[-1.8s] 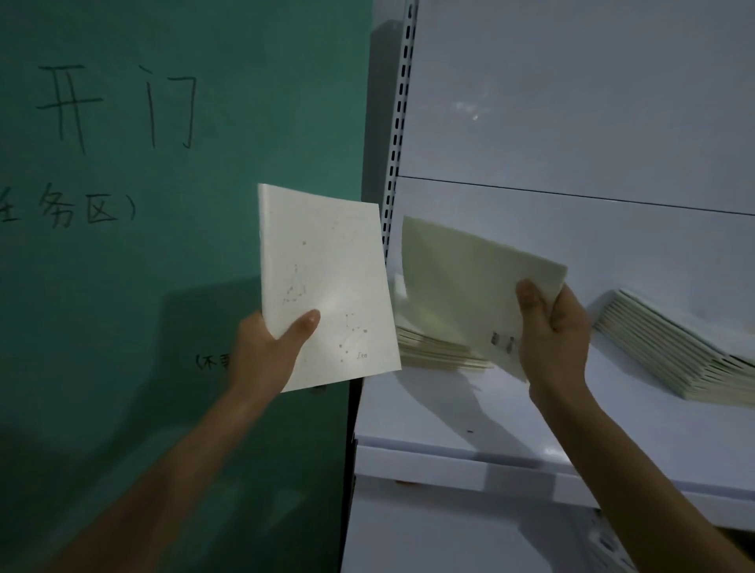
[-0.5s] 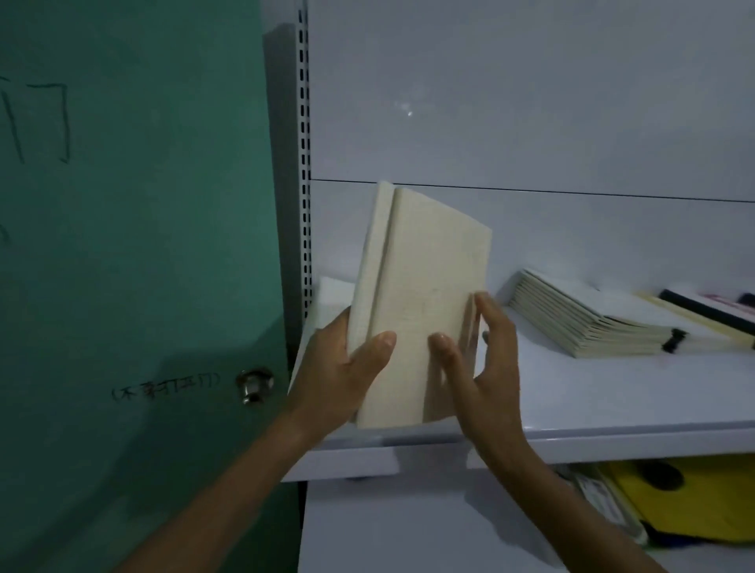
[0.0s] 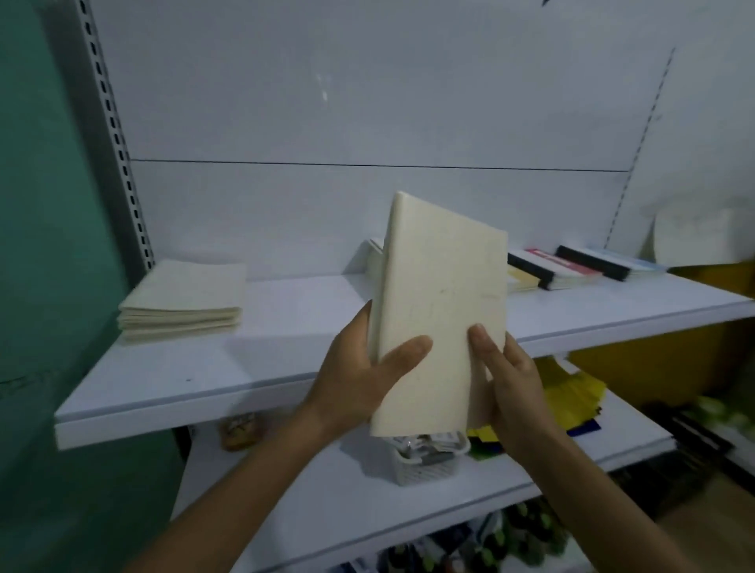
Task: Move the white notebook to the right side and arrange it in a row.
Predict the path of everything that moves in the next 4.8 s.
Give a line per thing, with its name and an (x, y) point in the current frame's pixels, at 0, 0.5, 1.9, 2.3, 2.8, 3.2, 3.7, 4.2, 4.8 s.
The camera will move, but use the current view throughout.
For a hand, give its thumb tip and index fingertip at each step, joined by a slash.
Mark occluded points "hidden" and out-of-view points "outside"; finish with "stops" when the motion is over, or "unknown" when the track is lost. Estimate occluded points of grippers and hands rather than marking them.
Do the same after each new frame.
white notebook: (379, 289) (520, 314) hidden hidden hidden hidden hidden hidden hidden
white notebook: (440, 314) (584, 366) (422, 257) stops
left hand: (427, 341)/(417, 306) (551, 382)/(557, 352) (407, 239)/(410, 238) (430, 271)/(416, 263) (426, 270)/(411, 258) (429, 274)/(408, 261) (346, 308)/(337, 308) (142, 332)/(166, 325) (95, 318)/(102, 306)
right hand: (475, 332)/(463, 319) (619, 378)/(604, 370) (431, 255)/(433, 263) (436, 248)/(434, 261) (438, 241)/(435, 239) (474, 237)/(464, 233) (396, 302)/(380, 295) (196, 306)/(189, 270) (185, 324)/(190, 302)

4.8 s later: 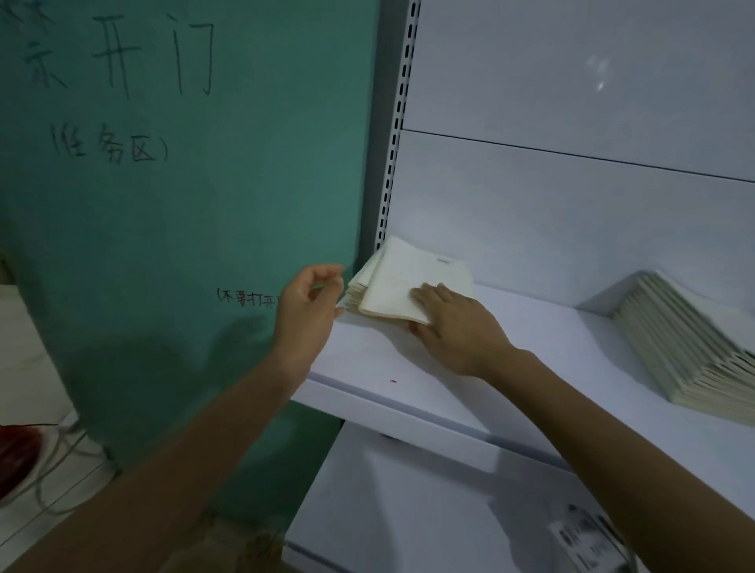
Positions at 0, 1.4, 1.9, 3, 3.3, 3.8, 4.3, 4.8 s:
white notebook: (415, 281) (316, 259) (400, 267) (572, 257) (679, 254) outside (731, 282) hidden
white notebook: hidden (538, 239) (544, 288) (663, 330) outside outside outside outside
left hand: (337, 281)/(345, 272) (296, 252)/(288, 229) (386, 263)/(385, 238) (624, 332)/(615, 285) (721, 329)/(701, 291) outside outside outside/(749, 313)
right hand: (405, 315)/(413, 291) (570, 219)/(583, 224) (659, 196)/(603, 203) (702, 306)/(700, 292) outside outside outside outside

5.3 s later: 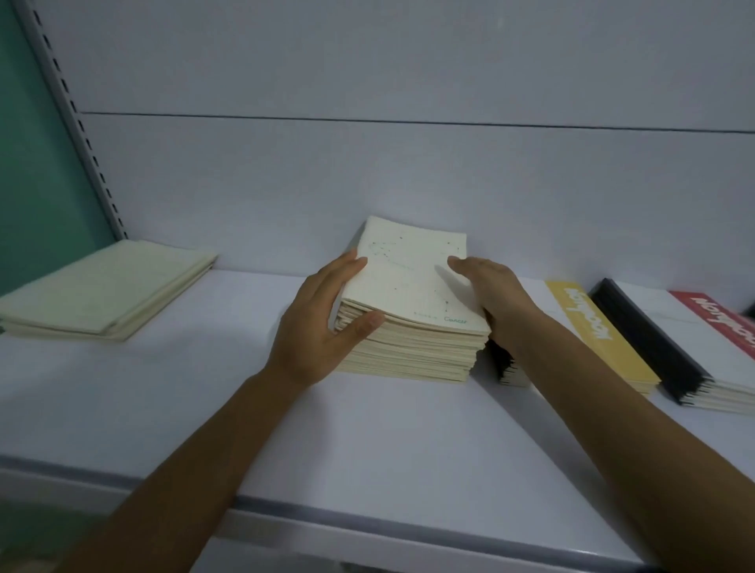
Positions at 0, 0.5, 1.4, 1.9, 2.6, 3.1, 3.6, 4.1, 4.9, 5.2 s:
white notebook: (415, 274) (421, 280) (405, 277) (408, 278) (392, 279) (395, 278) (423, 280) (412, 279) (405, 278) (401, 277)
left hand: (381, 308)/(362, 257) (388, 323)/(352, 249) (372, 338)/(360, 293) (402, 265)/(389, 244) (369, 259)/(364, 236) (355, 257)/(369, 277) (379, 257)/(403, 283) (360, 248)/(390, 273) (353, 258)/(368, 275) (354, 253)/(368, 274)
right hand: (447, 259)/(449, 269) (454, 247)/(463, 256) (441, 289)/(447, 279) (436, 286)/(454, 270) (411, 282)/(427, 268) (412, 266)/(426, 275) (444, 274)/(450, 293) (430, 281)/(432, 291) (422, 265)/(437, 272) (426, 269)/(443, 268)

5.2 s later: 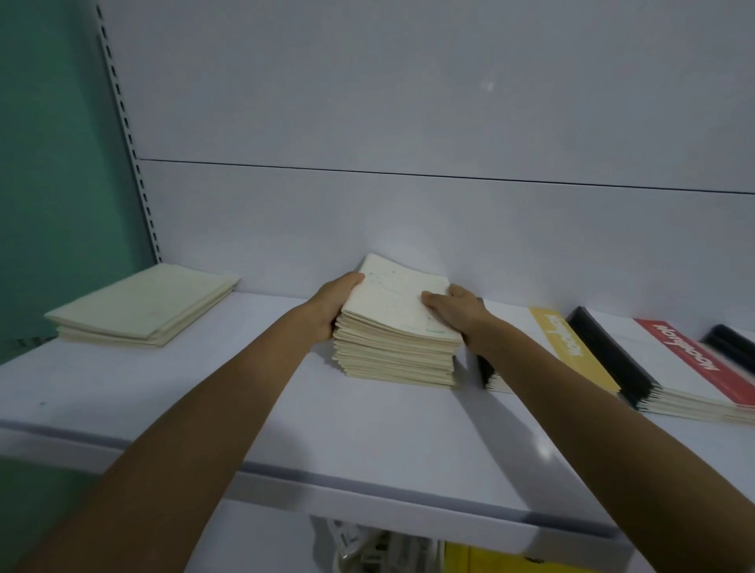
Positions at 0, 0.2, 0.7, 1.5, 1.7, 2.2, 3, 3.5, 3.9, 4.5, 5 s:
white notebook: (144, 299) (144, 299) (144, 299) (117, 310) (101, 279) (28, 275) outside outside outside outside (201, 372)
white notebook: hidden hidden hidden hidden (23, 304) (62, 302) (111, 299) (20, 266) outside outside (163, 280)
left hand: (363, 276)/(374, 293) (341, 271)/(338, 276) (153, 300)/(173, 303) outside/(13, 306) (6, 308)/(22, 304) outside/(27, 286) outside outside outside outside (118, 275)/(153, 274)
right hand: (423, 291)/(438, 292) (411, 258)/(430, 240) (174, 260)/(173, 260) (59, 358)/(78, 319) (64, 283)/(53, 291) outside (79, 327)/(99, 299) (37, 242)/(24, 247) outside outside (181, 296)/(187, 273)

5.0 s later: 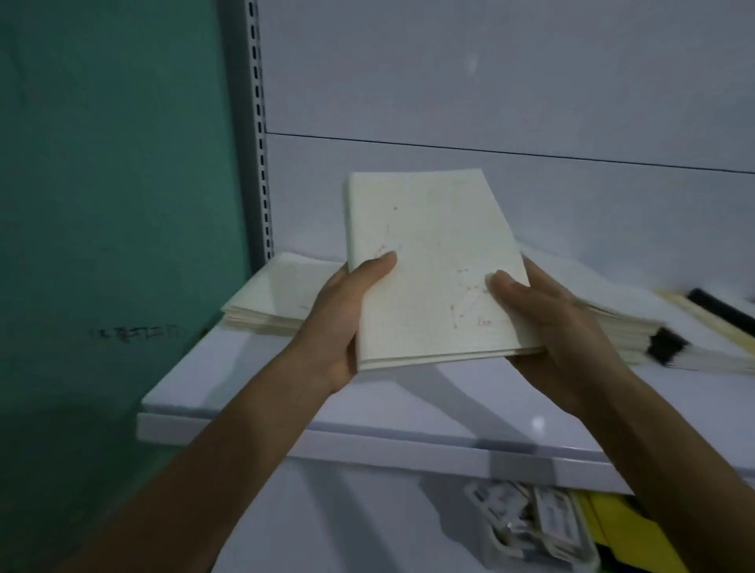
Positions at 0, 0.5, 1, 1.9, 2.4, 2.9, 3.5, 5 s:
white notebook: (442, 359) (639, 300) hidden hidden hidden hidden hidden hidden
white notebook: (436, 266) (642, 227) (563, 272) (572, 278) (559, 263) stops
white notebook: (283, 287) (283, 287) (283, 287) (283, 287) (283, 287) (283, 287) (290, 288) (138, 326)
left hand: (397, 261)/(407, 259) (602, 211)/(607, 218) (549, 257)/(531, 247) (547, 248)/(553, 253) (501, 263)/(495, 260) (342, 293)/(337, 270) (188, 332)/(192, 320) (76, 315)/(90, 305)
right hand: (492, 282)/(467, 259) (695, 242)/(679, 253) (599, 282)/(595, 290) (621, 258)/(604, 271) (623, 222)/(611, 213) (372, 268)/(372, 265) (243, 325)/(271, 290) (279, 256)/(276, 226)

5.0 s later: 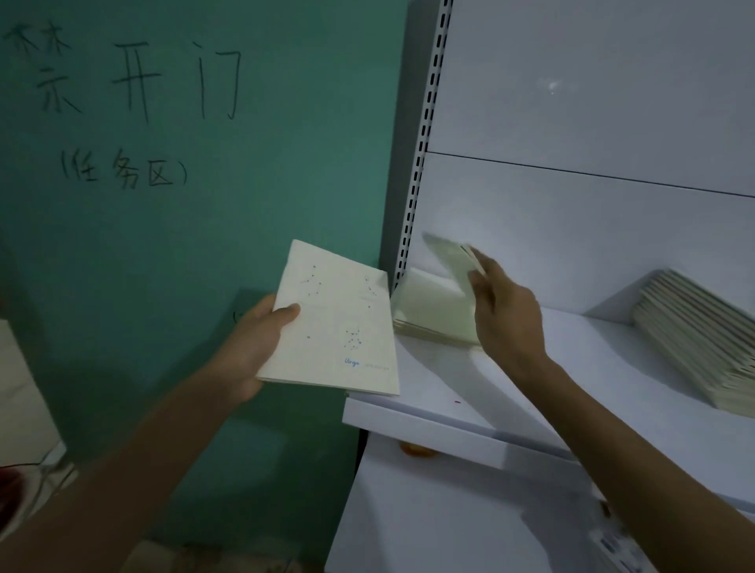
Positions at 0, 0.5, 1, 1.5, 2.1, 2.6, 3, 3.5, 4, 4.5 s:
white notebook: (334, 319) (341, 366) (544, 367) hidden hidden hidden hidden hidden hidden hidden
white notebook: (458, 262) (393, 275) (565, 252) outside outside outside outside outside outside outside
left hand: (297, 303)/(308, 296) (346, 259)/(390, 273) (492, 244)/(522, 221) outside (743, 300)/(693, 273) outside outside outside outside outside
right hand: (476, 271)/(470, 242) (363, 355)/(353, 309) (589, 280)/(599, 255) outside outside outside outside outside outside outside

